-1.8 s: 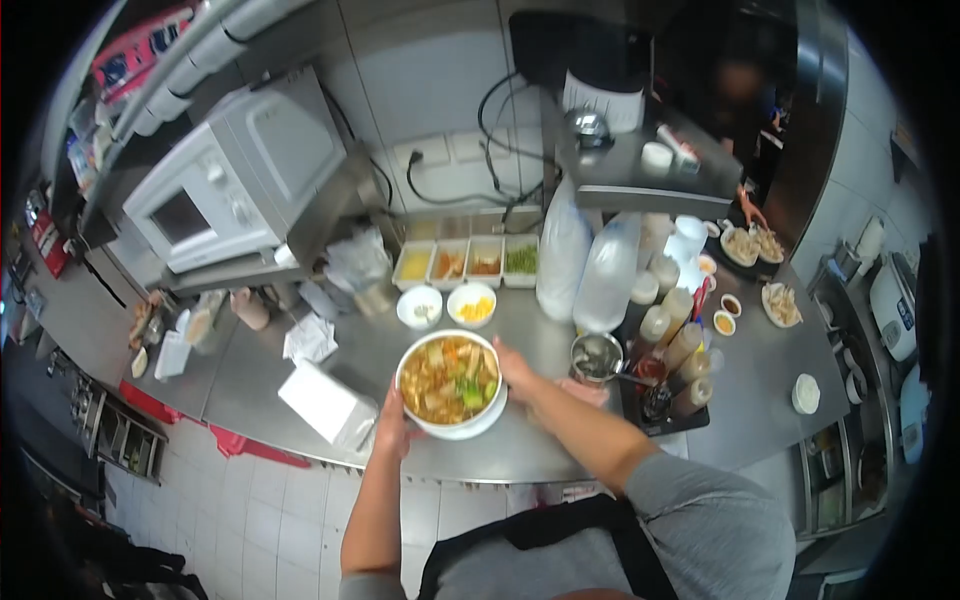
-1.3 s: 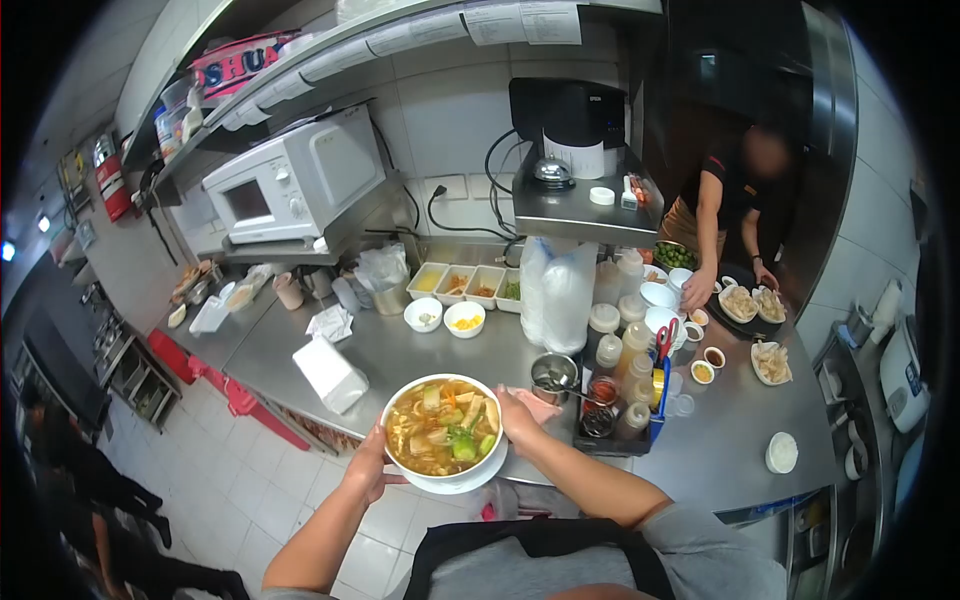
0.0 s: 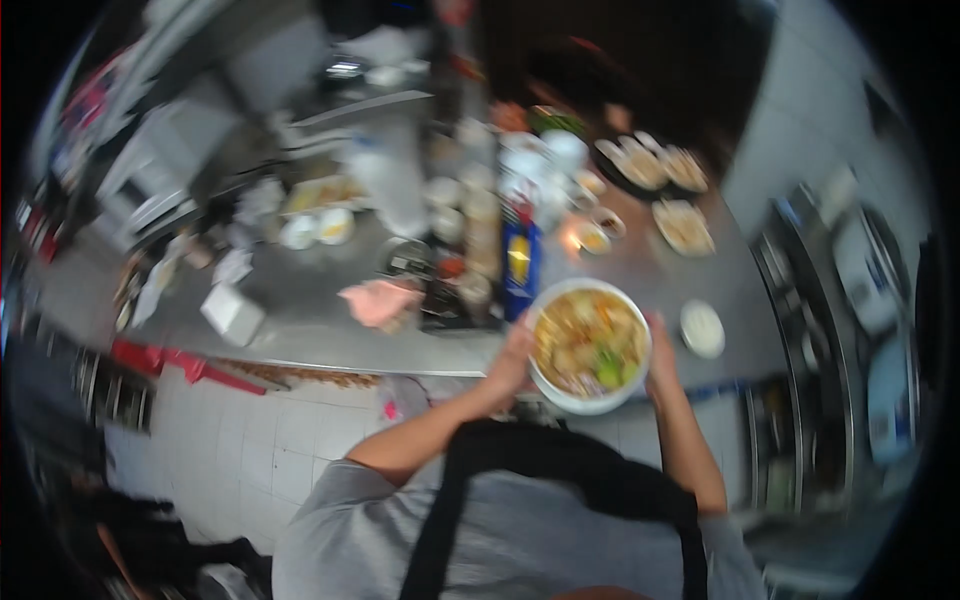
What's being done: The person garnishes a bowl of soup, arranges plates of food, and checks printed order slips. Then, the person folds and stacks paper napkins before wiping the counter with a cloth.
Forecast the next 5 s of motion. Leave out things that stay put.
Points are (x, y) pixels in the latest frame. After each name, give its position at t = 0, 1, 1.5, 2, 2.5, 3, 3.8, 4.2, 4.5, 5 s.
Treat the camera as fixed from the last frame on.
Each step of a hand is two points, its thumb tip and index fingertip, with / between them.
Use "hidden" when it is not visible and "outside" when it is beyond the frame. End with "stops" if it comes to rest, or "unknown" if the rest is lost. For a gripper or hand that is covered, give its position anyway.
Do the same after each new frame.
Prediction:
white bowl of soup on a plate: (590, 345) (624, 326) (651, 308) (654, 306) hidden hidden hidden hidden hidden (658, 303)
wooden clothespin: hidden hidden hidden hidden hidden hidden hidden (206, 352) (209, 372) (264, 409)
left hand: (533, 329)/(536, 312) (596, 323)/(588, 312) (623, 306)/(612, 296) (601, 350)/(593, 327) (316, 487)/(311, 477) (227, 438)/(224, 433) (221, 368)/(225, 365) (204, 356)/(208, 353) (208, 378)/(213, 379) (326, 452)/(326, 450)
right hand: (658, 317)/(634, 315) (698, 353)/(704, 294) (703, 339)/(709, 283) (677, 242)/(683, 248) (317, 449)/(319, 449) (259, 403)/(259, 404) (254, 390)/(252, 385) (326, 424)/(332, 415) (341, 457)/(347, 452) (319, 471)/(319, 454)

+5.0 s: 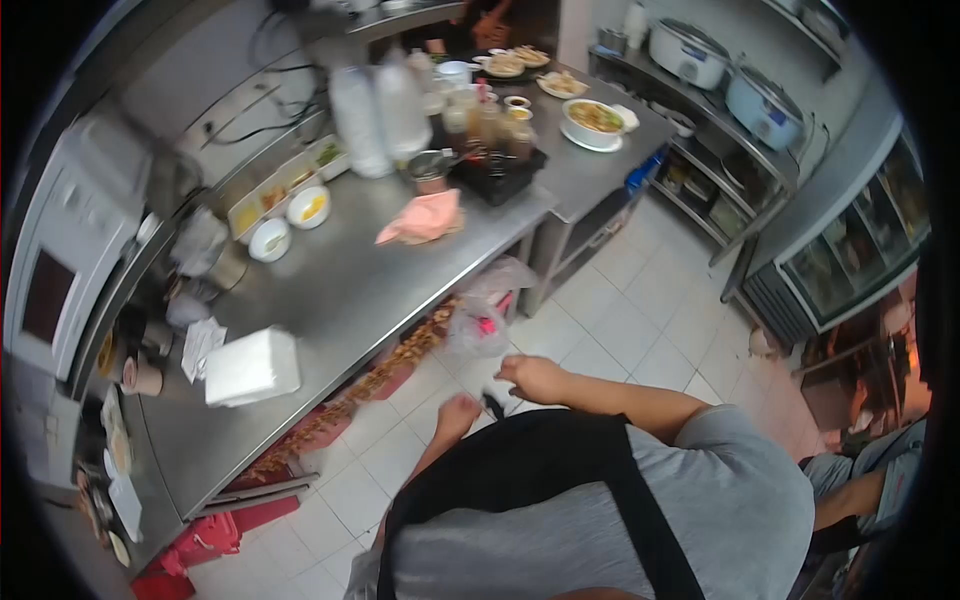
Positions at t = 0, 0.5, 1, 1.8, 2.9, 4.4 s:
wooden clothespin: (384, 426) (646, 237) (605, 120) (553, 116) hidden hidden
left hand: (476, 406)/(471, 409) (647, 244)/(646, 240) (609, 129)/(602, 123) (595, 147)/(579, 146) (630, 364)/(629, 368) (369, 460)/(353, 453)
right hand: (515, 395)/(500, 380) (652, 246)/(650, 229) (611, 119)/(604, 114) (548, 112)/(540, 114) (690, 234)/(686, 254) (473, 276)/(468, 280)

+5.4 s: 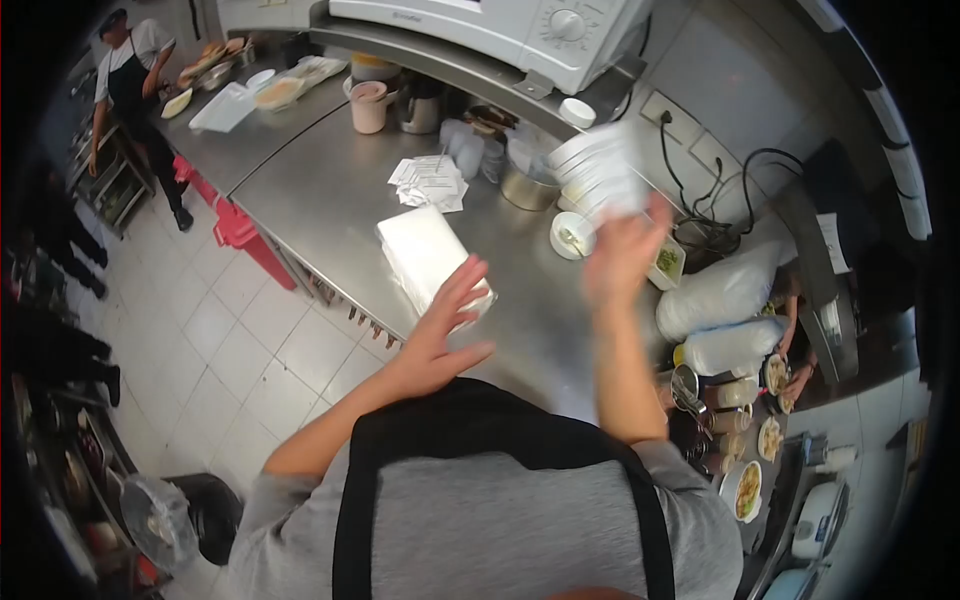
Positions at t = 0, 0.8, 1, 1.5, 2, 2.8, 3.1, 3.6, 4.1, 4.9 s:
printed order slip: (600, 172) (437, 184) stops
left hand: (481, 334)/(484, 282) (428, 187)/(429, 157) (408, 169)/(410, 136) (376, 255)/(369, 234) (377, 253)/(369, 230) (373, 250)/(368, 225) (373, 250)/(366, 224) (370, 248)/(362, 220) stops
right hand: (610, 212)/(654, 196) (726, 248)/(736, 202) unknown

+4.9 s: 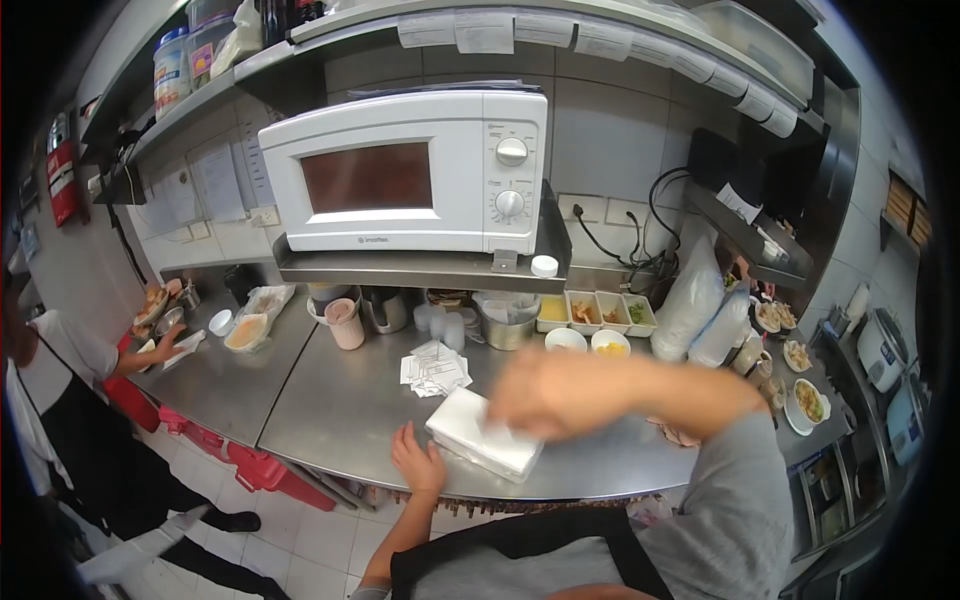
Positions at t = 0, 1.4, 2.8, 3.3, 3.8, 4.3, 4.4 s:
small dish of yellow sauce: hidden hidden (766, 367) (766, 367) (761, 362) (757, 347) (756, 346)
left hand: (431, 446)/(409, 424) (519, 435)/(521, 419) (666, 443)/(663, 420) (664, 437)/(661, 414) stops
right hand: (528, 426)/(495, 420) (612, 533)/(614, 525) (781, 379)/(786, 375) (760, 380)/(778, 364) (757, 373)/(765, 360) (751, 355)/(758, 350) (750, 353)/(759, 348)

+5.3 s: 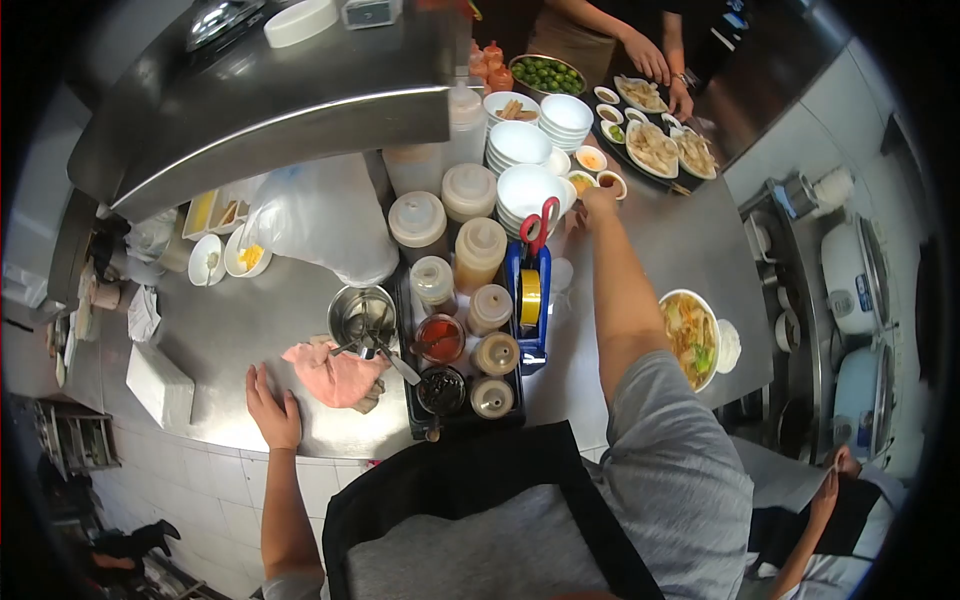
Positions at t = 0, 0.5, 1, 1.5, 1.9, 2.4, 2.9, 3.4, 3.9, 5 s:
white bowl of soup on a plate: (690, 339) (690, 339) (680, 344) (686, 309) (693, 278) stops
small bowl of rice: (727, 345) (727, 345) (727, 345) (727, 345) (727, 345) (725, 350) (738, 288) (740, 299) (740, 299) hidden
left hand: (284, 395)/(260, 366) (288, 397)/(262, 372) (285, 397)/(257, 376) (285, 397)/(257, 376) (286, 398)/(258, 375) (286, 396)/(259, 374) (283, 395)/(260, 373) (254, 405)/(218, 397) unknown
right hand: (588, 195)/(612, 181) (602, 377)/(595, 363) (684, 390)/(666, 379) (694, 349)/(672, 340) (714, 327)/(688, 319) (744, 364)/(730, 344) (751, 307)/(731, 300) (733, 350)/(718, 343) (717, 404)/(713, 380) (183, 477)/(165, 468)

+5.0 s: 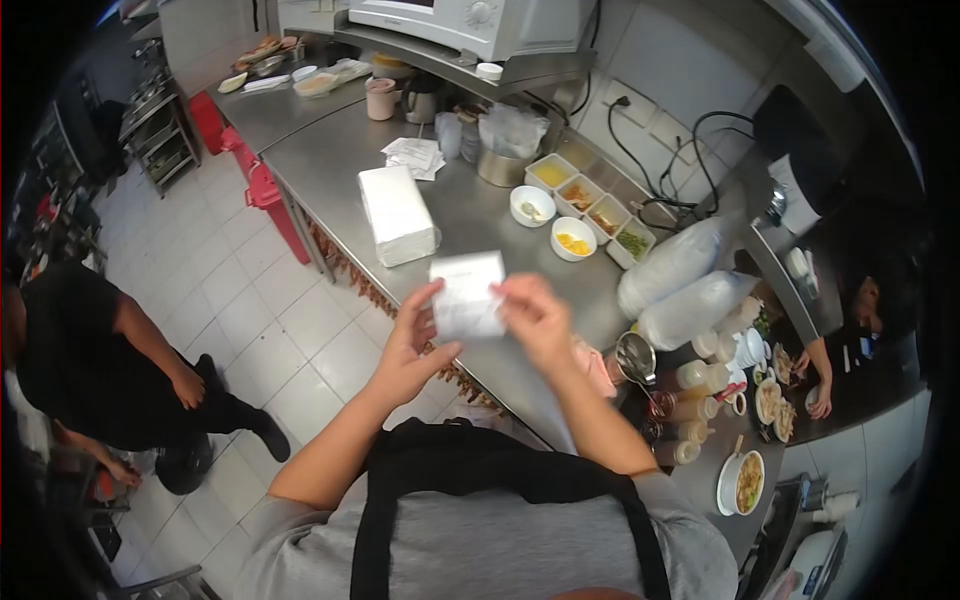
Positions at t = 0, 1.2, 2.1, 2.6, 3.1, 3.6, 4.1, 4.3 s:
printed order slip: (468, 295) (413, 156) stops
printed order slip: (838, 63) (838, 63) (838, 57) (754, 90) (565, 129) (666, 93) (507, 304) (507, 305)
left hand: (454, 341)/(446, 295) (349, 124)/(352, 99) (413, 315)/(427, 293) (439, 289)/(454, 265) (480, 146)/(490, 105) (492, 153)/(507, 133) (480, 305)/(489, 287) (479, 307)/(493, 293)
right hand: (501, 314)/(496, 289) (534, 270)/(539, 267) unknown

